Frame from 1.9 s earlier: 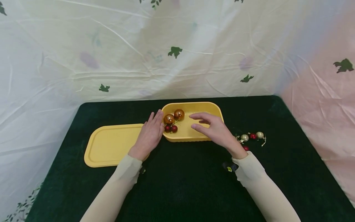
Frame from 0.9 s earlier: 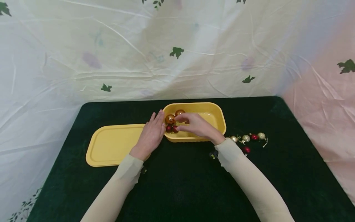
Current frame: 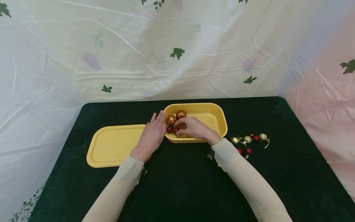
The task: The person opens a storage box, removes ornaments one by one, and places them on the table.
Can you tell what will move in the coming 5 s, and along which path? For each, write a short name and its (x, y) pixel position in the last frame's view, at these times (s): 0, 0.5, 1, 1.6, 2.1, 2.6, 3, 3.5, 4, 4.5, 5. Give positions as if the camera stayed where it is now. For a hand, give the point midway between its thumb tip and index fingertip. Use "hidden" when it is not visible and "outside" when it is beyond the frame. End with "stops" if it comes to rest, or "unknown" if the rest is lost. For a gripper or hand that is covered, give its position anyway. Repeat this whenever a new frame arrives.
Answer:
small red bauble: (176, 131) (176, 131) (180, 128) (189, 125) (198, 124) (209, 125) (222, 126) (230, 127) (241, 130) (251, 137) (258, 142)
right hand: (175, 129) (174, 131) (179, 127) (189, 124) (199, 124) (210, 124) (223, 125) (232, 126) (242, 129) (254, 136) (260, 141)

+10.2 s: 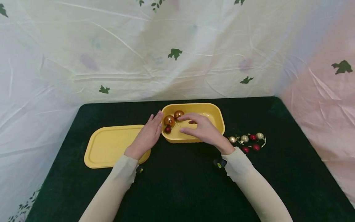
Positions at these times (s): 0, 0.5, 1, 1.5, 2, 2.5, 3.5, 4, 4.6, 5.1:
small red bauble: (168, 129) (168, 129) (168, 129) (168, 132) (169, 132) (170, 130) (183, 126) (194, 126) (212, 126) (226, 129)
right hand: (179, 125) (171, 127) (167, 130) (168, 130) (168, 131) (169, 129) (182, 125) (194, 125) (212, 125) (227, 128)

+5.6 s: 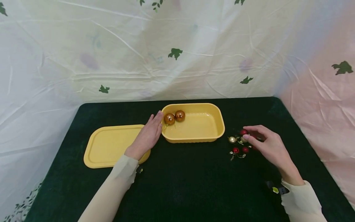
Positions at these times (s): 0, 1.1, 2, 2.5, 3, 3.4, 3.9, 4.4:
small red bauble: (244, 133) (266, 142) (266, 145) (266, 145) (265, 144) (265, 145) (271, 153) hidden
right hand: (244, 132) (266, 140) (267, 143) (265, 143) (264, 143) (265, 143) (273, 136) (253, 130)

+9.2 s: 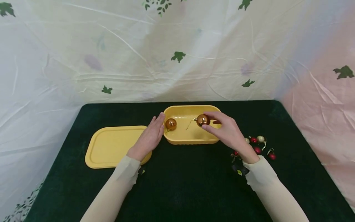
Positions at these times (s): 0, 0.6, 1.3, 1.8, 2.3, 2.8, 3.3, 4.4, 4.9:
large shiny copper bauble: (203, 120) (218, 127) (237, 140) (244, 151) (246, 160) (244, 165) (244, 167) (244, 168) hidden
right hand: (203, 120) (220, 126) (238, 138) (245, 150) (247, 158) (245, 164) (244, 165) (242, 155) (225, 146)

